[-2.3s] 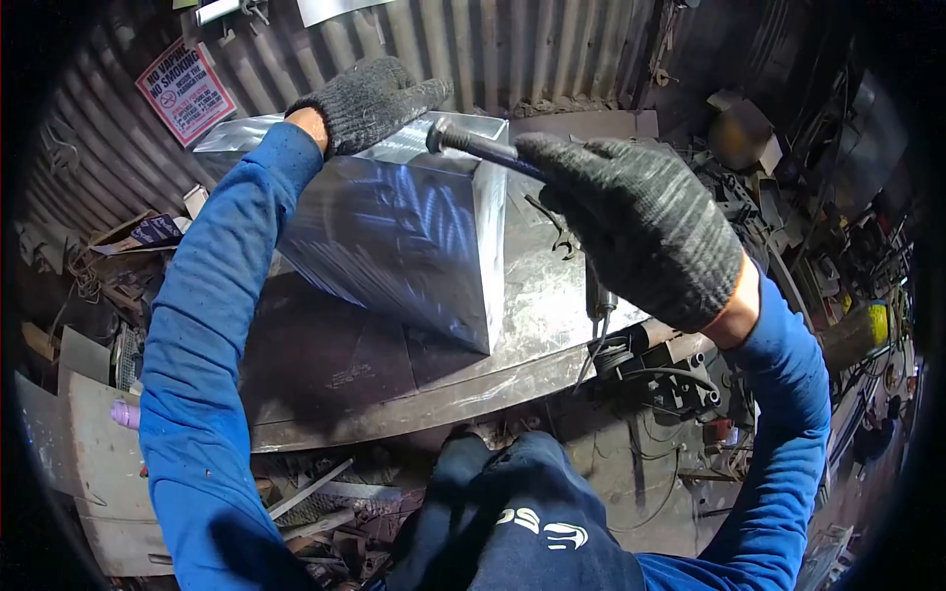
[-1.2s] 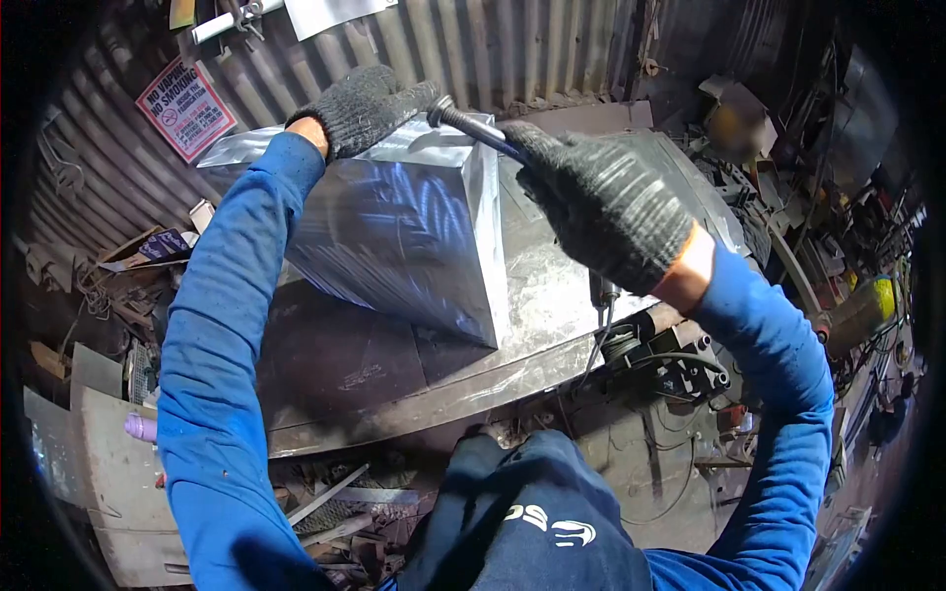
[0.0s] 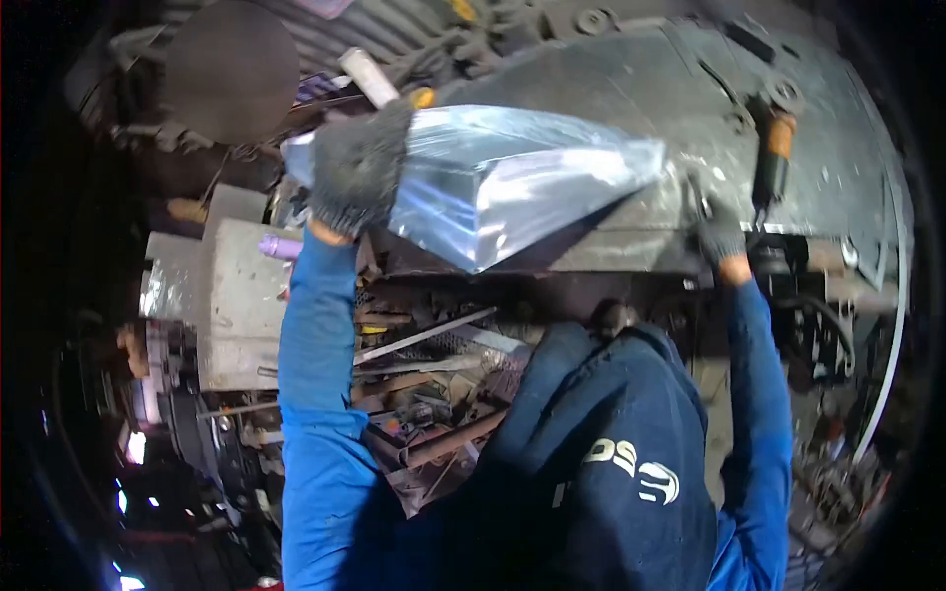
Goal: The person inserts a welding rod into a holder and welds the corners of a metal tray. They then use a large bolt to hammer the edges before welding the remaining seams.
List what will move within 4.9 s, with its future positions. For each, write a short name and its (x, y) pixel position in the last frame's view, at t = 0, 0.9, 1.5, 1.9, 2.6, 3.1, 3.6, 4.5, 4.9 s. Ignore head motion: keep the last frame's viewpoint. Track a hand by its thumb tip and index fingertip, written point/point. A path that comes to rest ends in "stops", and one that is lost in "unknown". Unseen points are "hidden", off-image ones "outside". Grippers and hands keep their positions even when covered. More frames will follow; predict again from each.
shiny metal tray: (480, 180) (572, 200) (582, 198) (592, 199) (577, 184) (551, 189) (545, 206) (625, 262) (633, 262)
large steel bolt: (695, 199) (702, 180) stops
electrode holder with welding rod: hidden hidden hidden hidden (809, 441) (819, 459) (632, 576) (610, 509) (599, 504)
left hand: (405, 115)/(407, 114) (591, 277)/(578, 284) (525, 274)/(528, 288) (556, 297)/(546, 299) (614, 299)/(662, 236) (610, 303)/(659, 235) (605, 302)/(657, 234) (595, 305)/(668, 243) (607, 309)/(667, 243)
right hand: (693, 208)/(708, 194) (800, 421)/(796, 413) (833, 388)/(818, 376) (836, 385)/(834, 373) (806, 430)/(813, 432) (808, 424)/(820, 421) (622, 590)/(664, 560) (588, 525)/(619, 513) (578, 518)/(609, 507)

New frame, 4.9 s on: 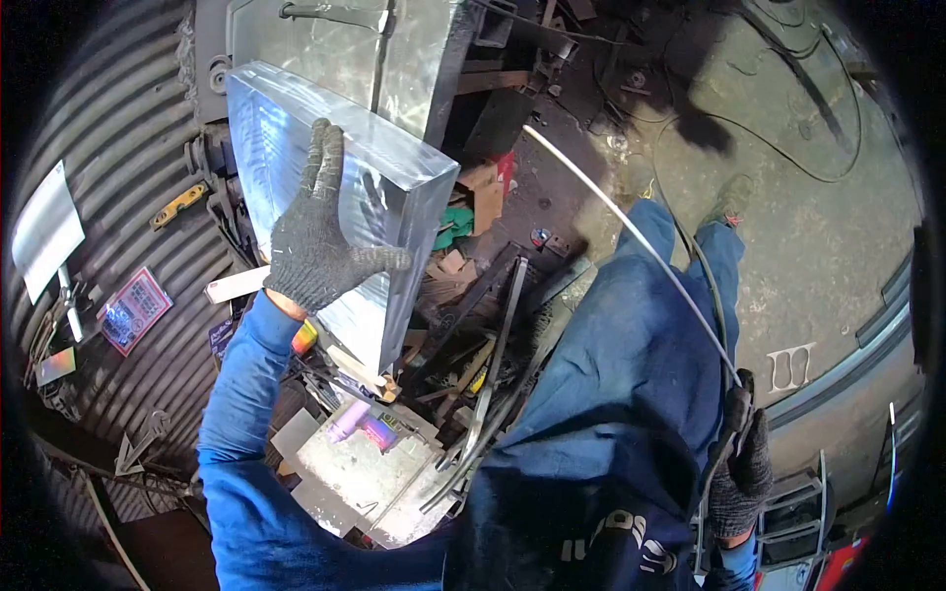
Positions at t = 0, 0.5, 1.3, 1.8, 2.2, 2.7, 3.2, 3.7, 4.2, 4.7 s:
shiny metal tray: (333, 207) (327, 196) (331, 185) (333, 187) (333, 179) (293, 196) (296, 223) (293, 227) (299, 224) (297, 217)
electrode holder with welding rod: (733, 424) (716, 428) (695, 431) (692, 431) (780, 378) (870, 301) (876, 276) (881, 287) (875, 285) (868, 281)
left hand: (410, 266)/(331, 127) (409, 257)/(328, 124) (410, 250)/(331, 123) (410, 250)/(334, 123) (403, 252)/(322, 125) (401, 253)/(321, 127) (402, 251)/(324, 128) (400, 253)/(322, 130) (401, 252)/(324, 128) (396, 238)/(325, 129)
right hand: (716, 468)/(750, 417) (706, 462)/(735, 411) (677, 468)/(712, 413) (685, 462)/(712, 408) (752, 415)/(788, 381) (840, 337)/(883, 305) (843, 326)/(882, 288) (847, 328)/(892, 292) (844, 323)/(893, 288) (830, 331)/(875, 294)

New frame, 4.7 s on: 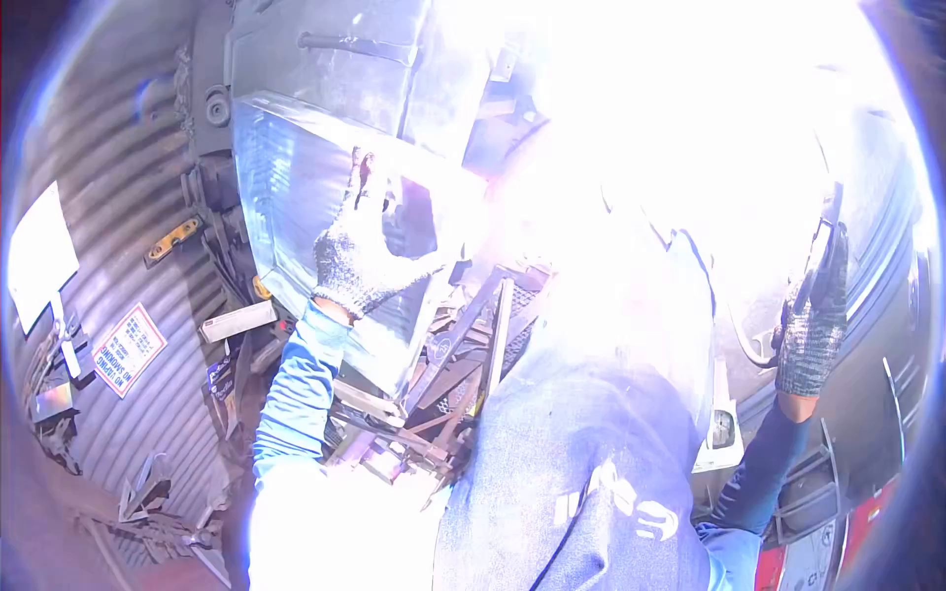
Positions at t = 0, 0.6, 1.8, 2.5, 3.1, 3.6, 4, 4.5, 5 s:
shiny metal tray: (343, 233) (346, 234) (359, 228) (371, 219) stops
electrode holder with welding rod: (825, 236) (823, 227) (735, 383) (709, 382) (701, 379) (704, 379) (707, 379) (699, 379) (697, 381)
right hand: (800, 281)/(832, 245) (800, 267)/(833, 229) (731, 407)/(752, 360) (707, 411)/(722, 362) stops

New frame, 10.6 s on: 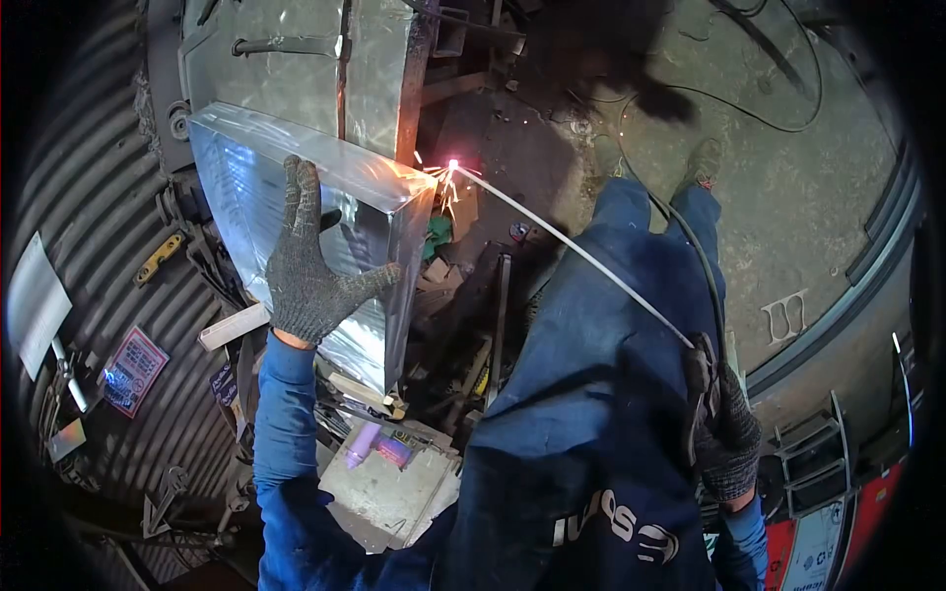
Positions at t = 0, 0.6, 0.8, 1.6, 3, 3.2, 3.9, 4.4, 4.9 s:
shiny metal tray: (307, 236) (291, 240) (322, 254) (301, 263) (259, 431) stops
electrode holder with welding rod: (704, 387) (789, 277) (797, 245) (757, 231) hidden hidden (909, 258) (903, 210) (892, 202)
left hand: (396, 271)/(304, 163) (428, 315)/(354, 263) (407, 327)/(379, 313) (405, 339)/(389, 326) (563, 480)/(554, 449) (580, 471)/(567, 438) (568, 428)/(555, 408) (599, 436)/(589, 420) (578, 443)/(562, 420)
right hand: (693, 430)/(722, 366) (772, 308)/(802, 265) (776, 282)/(800, 237) (742, 273)/(770, 213) unknown

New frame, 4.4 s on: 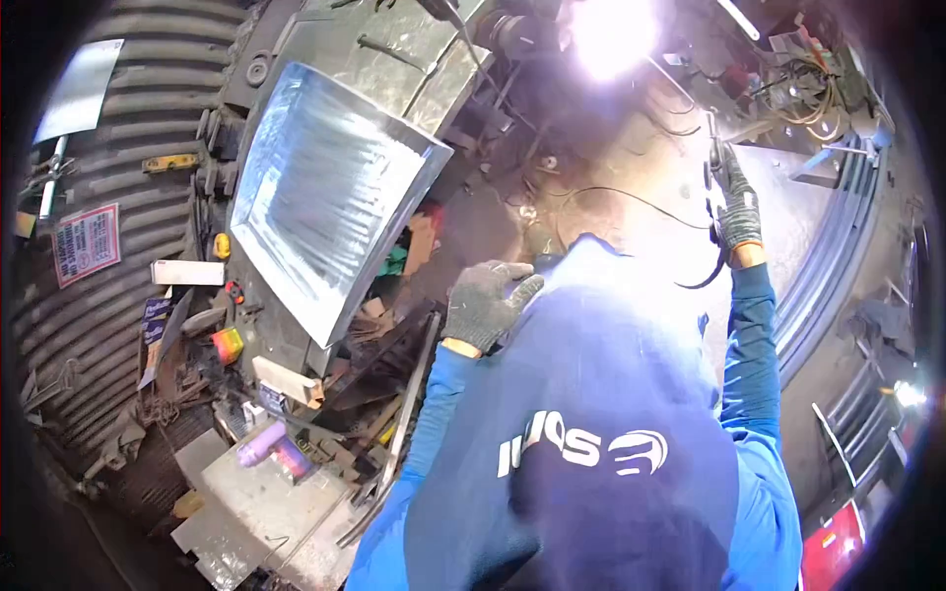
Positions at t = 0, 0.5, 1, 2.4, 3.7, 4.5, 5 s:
shiny metal tray: (328, 192) (328, 192) (328, 192) (392, 131) stops
electrode holder with welding rod: (717, 160) (709, 160) (722, 180) (610, 303) (620, 295) (601, 299) (598, 301)
left hand: (535, 283)/(527, 274) (522, 278)/(510, 268) (421, 186)/(375, 127) (423, 180)/(404, 106) (423, 175)/(414, 106) (423, 178)/(406, 108) (423, 179)/(403, 105)
right hand: (714, 178)/(718, 143) (707, 180)/(717, 147) (712, 205)/(721, 177) (611, 322)/(617, 289) (610, 307)/(613, 279) (606, 314)/(607, 284) (600, 320)/(606, 285)

